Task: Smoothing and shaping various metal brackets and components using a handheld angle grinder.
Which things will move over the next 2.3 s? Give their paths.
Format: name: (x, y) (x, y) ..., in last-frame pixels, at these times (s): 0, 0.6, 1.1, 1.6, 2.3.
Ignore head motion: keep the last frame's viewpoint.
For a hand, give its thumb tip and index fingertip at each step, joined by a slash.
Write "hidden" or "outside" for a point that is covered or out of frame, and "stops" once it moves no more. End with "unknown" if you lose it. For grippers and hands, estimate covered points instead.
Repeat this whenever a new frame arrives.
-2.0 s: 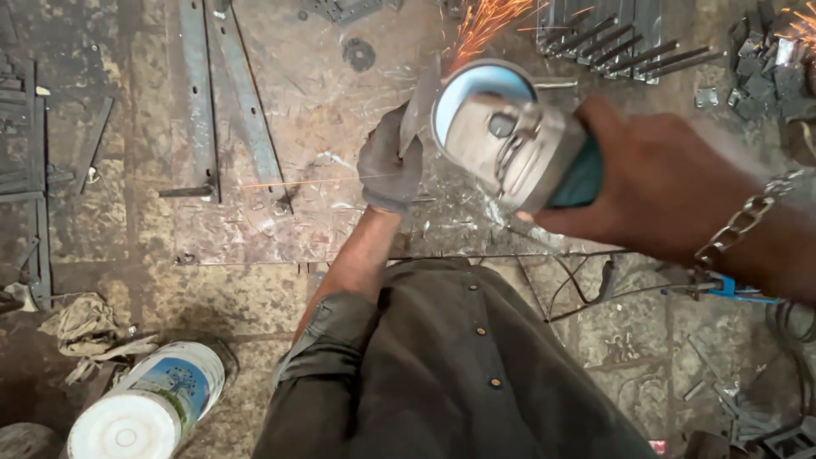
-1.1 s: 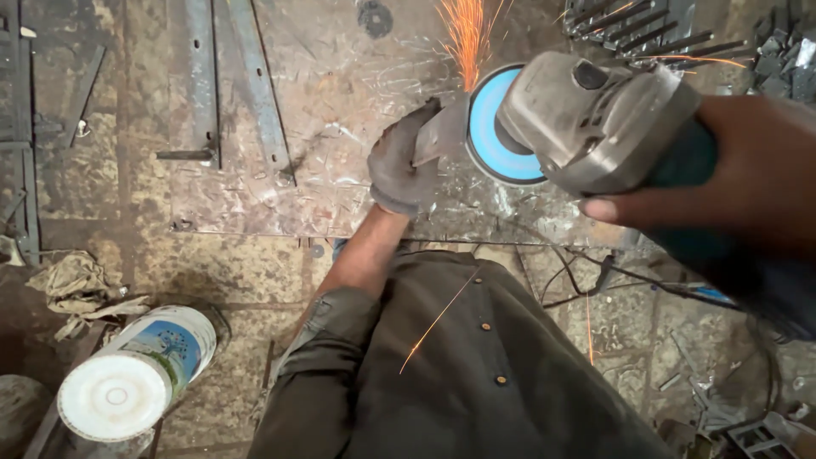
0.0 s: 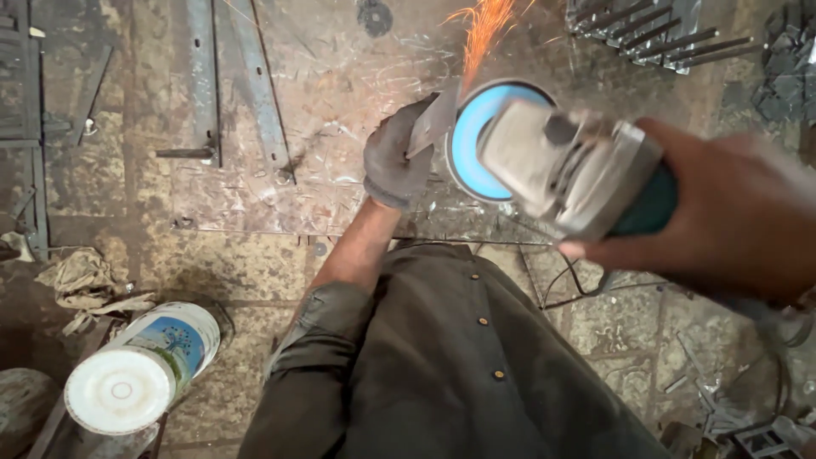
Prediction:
angle grinder with blue disc: (580, 172) (574, 246) (572, 269) (514, 228) (473, 219)
flat steel bracket with two welded rods: (431, 125) (442, 67) (428, 138) (435, 174) (450, 181)
left hand: (422, 131)/(427, 98) (435, 106)/(429, 87) (414, 163)/(396, 177) (422, 194)/(396, 204) (434, 200)/(403, 214)
right hand: (579, 262)/(618, 161) (555, 299)/(612, 235) (546, 294)/(566, 281) (501, 243)/(517, 240) (463, 246)/(496, 232)

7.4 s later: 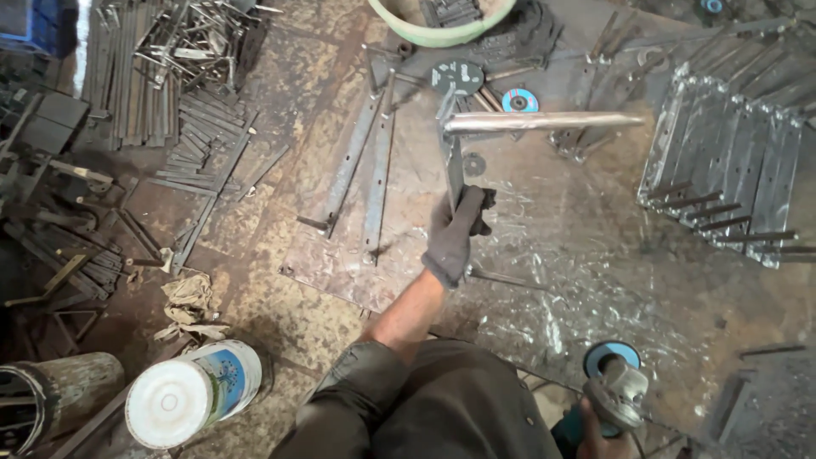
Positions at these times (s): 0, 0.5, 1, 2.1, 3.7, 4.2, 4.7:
angle grinder with blue disc: hidden (552, 360) (498, 334) (494, 352) (510, 323) (487, 336) (531, 354)
flat steel bracket with two welded rods: (454, 172) (490, 227) (519, 261) hidden hidden hidden (515, 263)
left hand: (474, 194)/(486, 198) (501, 247)/(497, 241) (537, 258)/(527, 260) unknown

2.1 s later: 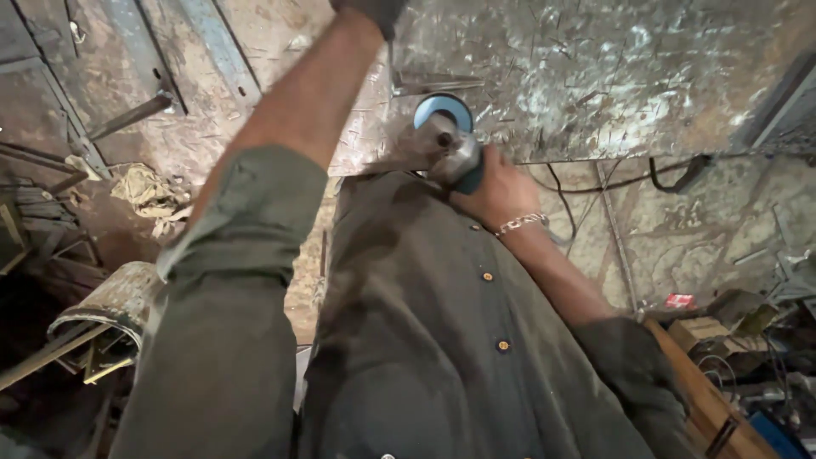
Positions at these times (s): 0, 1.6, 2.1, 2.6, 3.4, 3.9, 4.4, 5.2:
angle grinder with blue disc: (451, 153) (457, 107) (433, 139) (494, 134) (518, 112) (490, 113) (489, 99) (508, 109)
flat steel bracket with two welded rods: hidden hidden hidden (414, 23) (274, 129) (304, 163) (354, 160) (320, 133)
right hand: (448, 190)/(489, 154) (437, 148)/(486, 111) (430, 180)/(476, 145) (479, 178)/(528, 136) (495, 135)/(512, 126) (473, 123)/(482, 118) (472, 126)/(483, 115) (492, 114)/(501, 115)

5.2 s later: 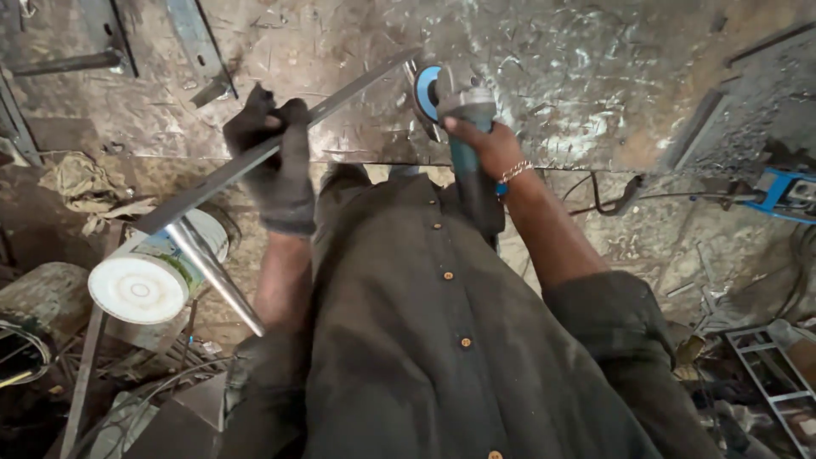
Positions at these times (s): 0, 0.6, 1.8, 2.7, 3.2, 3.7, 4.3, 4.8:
angle grinder with blue disc: (467, 121) (447, 106) (443, 99) (484, 104) (487, 97) (479, 109) (557, 198) (566, 210)
flat steel bracket with two welded rods: (287, 134) (352, 127) outside (558, 12) outside outside outside outside
left hand: (301, 116)/(270, 120) (391, 85)/(362, 78) outside (557, 13)/outside unknown
right hand: (452, 125)/(461, 127) (432, 129)/(460, 125) (420, 116)/(454, 93) (465, 112)/(486, 111) (467, 126)/(505, 110) (459, 142)/(501, 129) (531, 215)/(562, 209) (540, 221)/(568, 217)

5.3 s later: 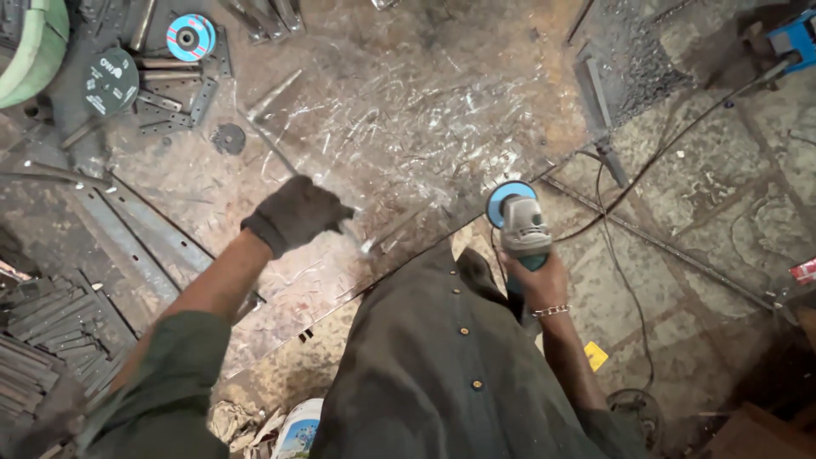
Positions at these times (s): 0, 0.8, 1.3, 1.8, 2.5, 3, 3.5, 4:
angle grinder with blue disc: (524, 232) (542, 195) (418, 236) (403, 243) (398, 264) (389, 232) (387, 231) (389, 272)
flat steel bracket with two welded rods: (303, 185) (308, 219) (339, 239) (358, 237) (319, 219) (350, 229) (356, 232) (328, 226)
left hand: (336, 227)/(345, 214) (310, 201)/(291, 180) (324, 219)/(313, 193) (348, 211)/(320, 190) (307, 204)/(295, 188) (329, 212)/(310, 195) (335, 212)/(320, 196) (311, 210)/(299, 198)
right hand: (503, 258)/(527, 248) (533, 218)/(538, 194) (417, 283)/(449, 228) (408, 291)/(437, 228) (420, 304)/(432, 234) (395, 284)/(429, 216) (399, 283)/(419, 210) (414, 312)/(414, 240)

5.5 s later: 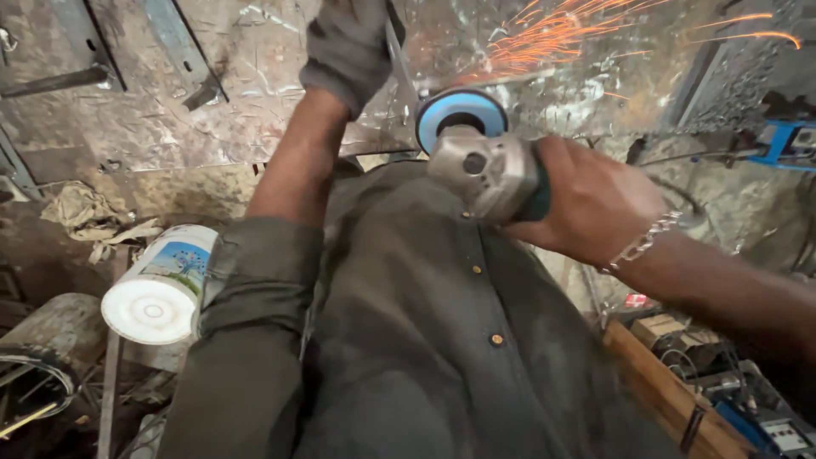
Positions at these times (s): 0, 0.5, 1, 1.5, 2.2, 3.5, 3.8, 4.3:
angle grinder with blue disc: (487, 172) (537, 168) (524, 126) (495, 160) (611, 138) (558, 75) (512, 134) (615, 61)
flat steel bracket with two welded rods: (399, 64) (399, 89) (404, 106) (384, 51) outside outside outside (371, 38)
left hand: (379, 27)/outside (388, 56)/(386, 50) (380, 60)/(391, 27) (369, 5)/outside outside outside outside (374, 27)/outside
right hand: (502, 232)/(543, 156) (530, 233)/(588, 149) (512, 186)/(541, 144) (503, 223)/(552, 131) (577, 252)/(661, 121) (576, 209)/(697, 46) (539, 232)/(621, 98) (554, 224)/(640, 65)

